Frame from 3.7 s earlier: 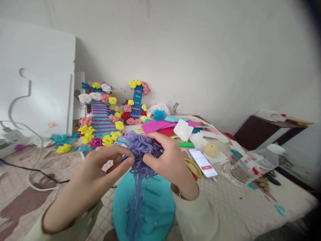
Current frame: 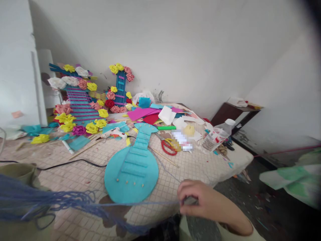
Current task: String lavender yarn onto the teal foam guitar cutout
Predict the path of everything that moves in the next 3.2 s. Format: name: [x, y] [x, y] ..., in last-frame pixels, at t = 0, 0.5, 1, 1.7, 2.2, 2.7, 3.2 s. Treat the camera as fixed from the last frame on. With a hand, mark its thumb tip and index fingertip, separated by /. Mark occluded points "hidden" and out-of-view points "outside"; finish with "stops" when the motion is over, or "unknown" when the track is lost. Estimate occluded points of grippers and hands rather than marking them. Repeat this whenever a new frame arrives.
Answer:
lavender yarn bundle: [20, 199] [8, 161] [45, 163] [78, 170] [95, 198] [88, 212] [88, 212]
right hand: [181, 215]/[180, 209] [181, 146]/[178, 152] [190, 127]/[191, 142] [208, 119]/[209, 128] [126, 166]/[124, 152] [93, 176]/[100, 165] [99, 162]/[115, 172]

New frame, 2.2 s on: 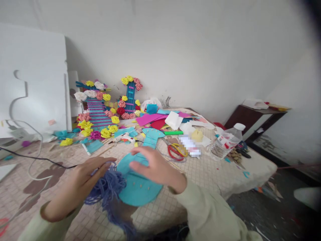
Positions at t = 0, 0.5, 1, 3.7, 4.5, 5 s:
lavender yarn bundle: [107, 186] [102, 195] [102, 195] [102, 195] [124, 131] [131, 141]
right hand: [132, 166]/[131, 154] [106, 171]/[112, 163] [111, 160]/[123, 169] [130, 155]/[131, 160] [137, 143]/[135, 124] [136, 136]/[134, 114]

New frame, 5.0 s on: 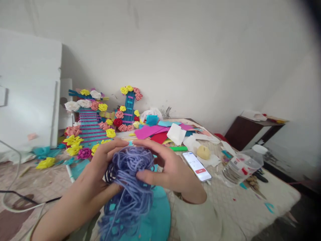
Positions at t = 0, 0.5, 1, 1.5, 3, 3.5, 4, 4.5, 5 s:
lavender yarn bundle: [129, 184] [143, 175] [146, 177] [146, 173] [145, 172] [151, 175] [148, 170] [145, 169] [150, 158]
right hand: [139, 178]/[136, 140] [146, 161]/[146, 141] [147, 162]/[147, 144] [147, 161]/[150, 146] [149, 159]/[151, 144] [163, 147]/[162, 140] [154, 153]/[155, 146] [150, 154]/[151, 148] [154, 149]/[154, 145]

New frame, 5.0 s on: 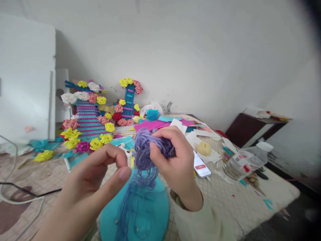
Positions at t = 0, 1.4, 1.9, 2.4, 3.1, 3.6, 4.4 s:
lavender yarn bundle: [148, 154] [144, 156] [142, 148] [146, 153] [142, 158] [140, 156] [137, 155]
left hand: [126, 164]/[123, 169] [132, 162]/[132, 155] [116, 155]/[116, 168] [119, 150]/[123, 144] [128, 160]/[133, 158] unknown
right hand: [154, 145]/[153, 140] [140, 164]/[137, 142] [160, 147]/[153, 134] [164, 148]/[158, 138] [151, 156]/[143, 147] [142, 161]/[140, 140] [144, 153]/[140, 143]

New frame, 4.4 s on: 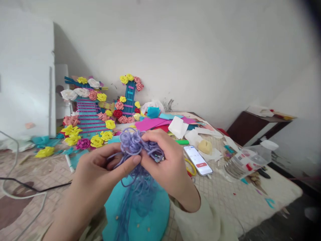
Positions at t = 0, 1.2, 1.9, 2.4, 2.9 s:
lavender yarn bundle: [137, 153] [138, 159] [134, 165] [143, 159] [147, 167]
left hand: [137, 158]/[135, 153] [131, 158]/[121, 165] [113, 143]/[115, 158] [118, 152]/[121, 152] [106, 153]/[119, 152]
right hand: [144, 151]/[140, 140] [152, 146]/[146, 135] [152, 146]/[148, 138] [163, 139]/[160, 131] [171, 150]/[168, 145]

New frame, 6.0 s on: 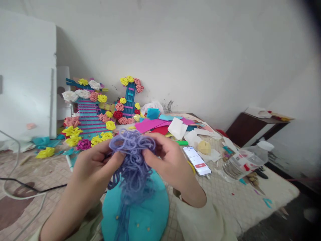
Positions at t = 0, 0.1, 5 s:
lavender yarn bundle: [132, 161] [133, 162] [133, 183]
right hand: [142, 153]/[138, 139] [145, 149]/[141, 138] [136, 162]/[132, 144]

